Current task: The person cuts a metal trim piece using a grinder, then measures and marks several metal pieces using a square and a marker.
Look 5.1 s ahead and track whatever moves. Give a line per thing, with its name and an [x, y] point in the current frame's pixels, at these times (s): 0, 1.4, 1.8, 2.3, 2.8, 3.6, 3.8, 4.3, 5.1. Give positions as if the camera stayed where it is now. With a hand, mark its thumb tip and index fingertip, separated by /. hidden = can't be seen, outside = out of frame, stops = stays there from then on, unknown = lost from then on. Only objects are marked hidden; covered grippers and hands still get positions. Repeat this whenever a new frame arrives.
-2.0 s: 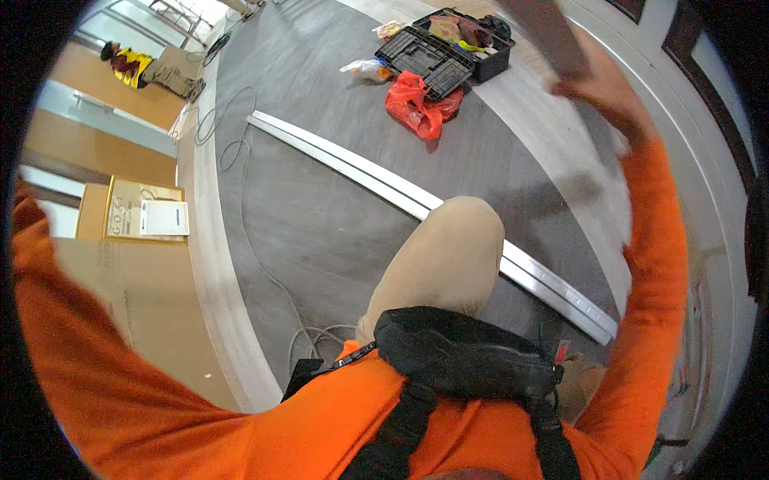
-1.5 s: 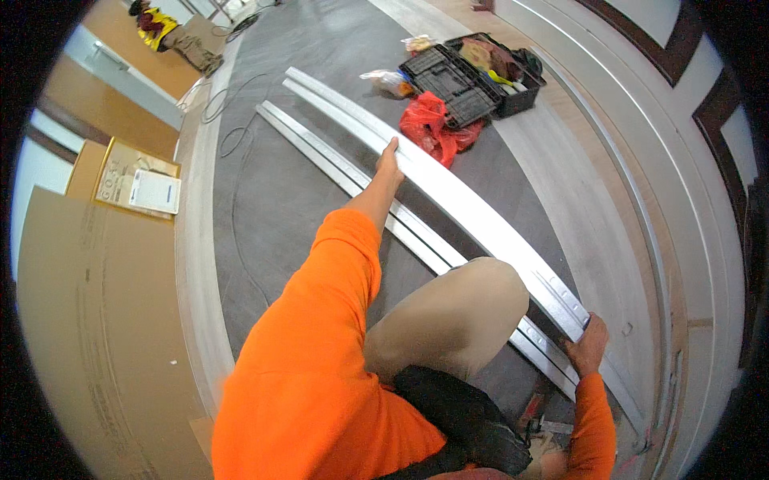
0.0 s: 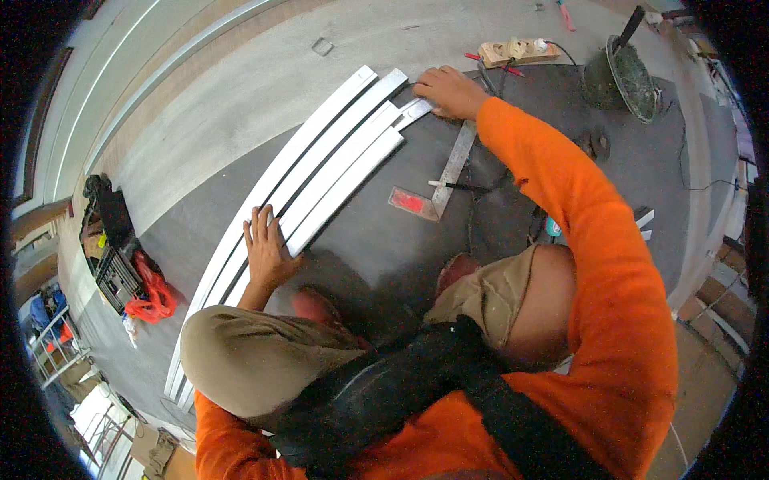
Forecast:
pair of long metal tubes: [274, 190] [274, 206] [265, 220] [264, 220] [263, 219] [268, 216] stops
pair of long metal tubes: [296, 216] [296, 216] [296, 216] [296, 216] [296, 216] [305, 250] [304, 250] [302, 252] [304, 244]
short metal tube offcut: [415, 110] [402, 93] [405, 90] [405, 90] [402, 90] [377, 128] [382, 118] [369, 120] [393, 131]
left hand: [296, 255]/[277, 221] [305, 225]/[297, 194] [298, 214]/[287, 190] [300, 208]/[285, 187] [313, 199]/[290, 169] [336, 231]/[293, 174] stops
right hand: [436, 103]/[414, 91] [417, 101]/[412, 85] [371, 121]/[372, 117] [383, 124]/[377, 116] [405, 90]/[402, 70] [384, 134]/[376, 120] [388, 119]/[380, 106] [379, 120]/[366, 106] [401, 133]/[390, 122]

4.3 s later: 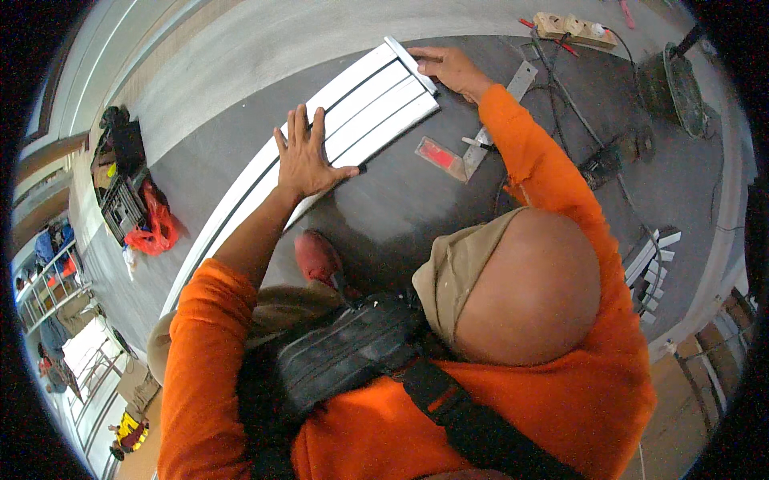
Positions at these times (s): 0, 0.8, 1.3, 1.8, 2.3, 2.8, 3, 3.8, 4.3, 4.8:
pair of long metal tubes: [282, 148] [285, 146] [285, 145] [284, 143] [278, 145] [304, 123] [277, 148] stops
pair of long metal tubes: [309, 175] [310, 173] [309, 171] [308, 170] [301, 171] [332, 151] [301, 173] stops
short metal tube offcut: [411, 65] [436, 81] [417, 74] [416, 68] [407, 68] [399, 61] [440, 63] [419, 80] [420, 72] [429, 71]
right hand: [422, 67]/[409, 51] [443, 84]/[434, 71] [429, 74]/[420, 63] [425, 69]/[416, 58] [415, 72]/[406, 61] [404, 68]/[396, 54] [450, 66]/[442, 51] [432, 82]/[423, 70] [430, 75]/[422, 62] [440, 77]/[432, 63]

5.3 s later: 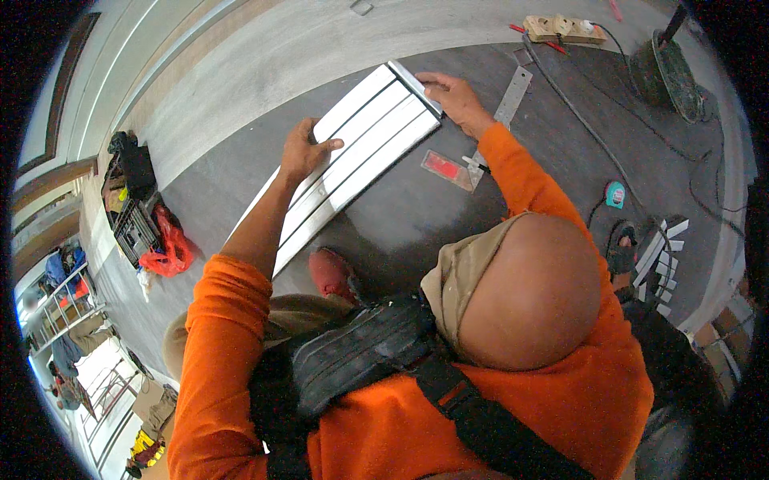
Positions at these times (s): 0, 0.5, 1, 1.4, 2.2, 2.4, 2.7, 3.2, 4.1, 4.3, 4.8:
short metal tube offcut: [416, 88] [453, 101] [426, 102] [424, 98] [403, 76] [401, 75] [403, 76] [486, 102] hidden hidden hidden
metal try square with red label: [483, 154] [483, 154] [483, 154] [483, 154] [483, 154] [483, 154] [483, 154] [483, 154] [474, 144] [415, 128] [341, 155]
black marker with white cap: [481, 166] [481, 166] [481, 166] [481, 166] [481, 166] [481, 166] [481, 166] [481, 166] [548, 151] [572, 168] [486, 128]
left hand: [343, 142]/[324, 128] [375, 186]/[346, 122] [381, 184]/[358, 124] [384, 179]/[360, 123] [382, 178]/[359, 124] [384, 178]/[360, 123] [382, 178]/[359, 123] [386, 174]/[374, 125] [430, 189]/[440, 159] [369, 186]/[378, 140] [299, 203]/[323, 158]
right hand: [427, 89]/[418, 77] [464, 106]/[457, 93] [436, 106]/[426, 95] [436, 100]/[428, 87] [412, 76]/[404, 69] [411, 75]/[403, 66] [414, 76]/[406, 65] [501, 112]/[498, 95] [522, 173]/[529, 165] [526, 159]/[528, 151] [497, 105]/[488, 97]

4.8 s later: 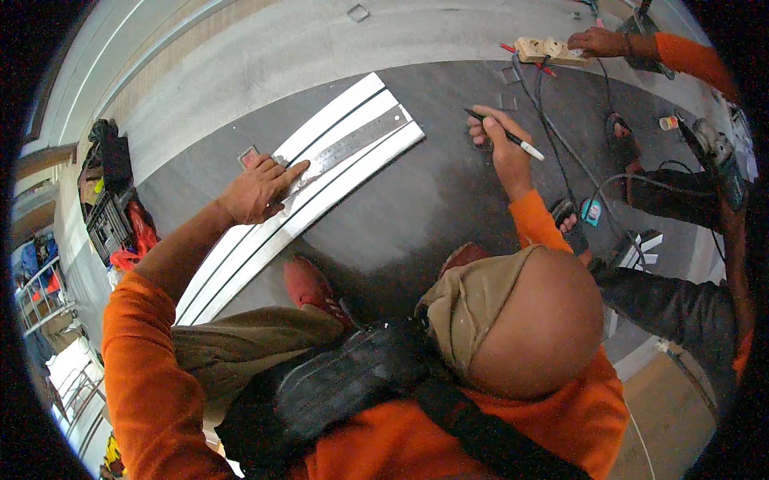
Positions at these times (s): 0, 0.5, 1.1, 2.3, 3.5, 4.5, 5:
metal try square with red label: [327, 158] [335, 164] [340, 162] [349, 157] [351, 155] [366, 118] [389, 123]
black marker with white cap: [505, 133] [464, 95] [427, 84] [426, 79] [424, 84] [426, 159] [433, 159]
left hand: [278, 206]/[307, 161] [294, 209]/[319, 164] [295, 210]/[321, 168] [291, 212]/[318, 169] [292, 214]/[319, 167] [400, 143]/[370, 142] [364, 88]/[352, 92]
right hand: [486, 118]/[478, 111] [441, 98]/[438, 92] [412, 95]/[409, 93] [395, 90]/[404, 97] [396, 95]/[403, 97] [402, 165]/[397, 174] [409, 162]/[403, 169]

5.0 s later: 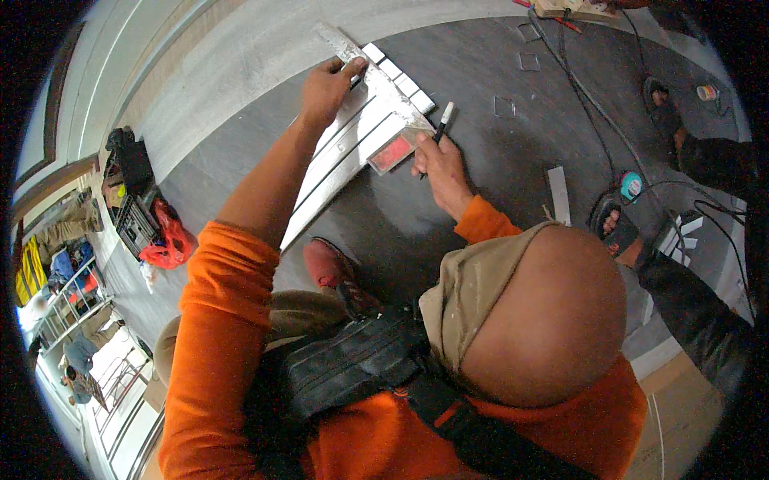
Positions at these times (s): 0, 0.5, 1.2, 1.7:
black marker with white cap: [440, 132] [441, 133] [443, 131] [490, 126]
right hand: [421, 135]/[415, 143] [423, 135]/[419, 144] [426, 131]/[418, 136] [475, 113]/[462, 114]

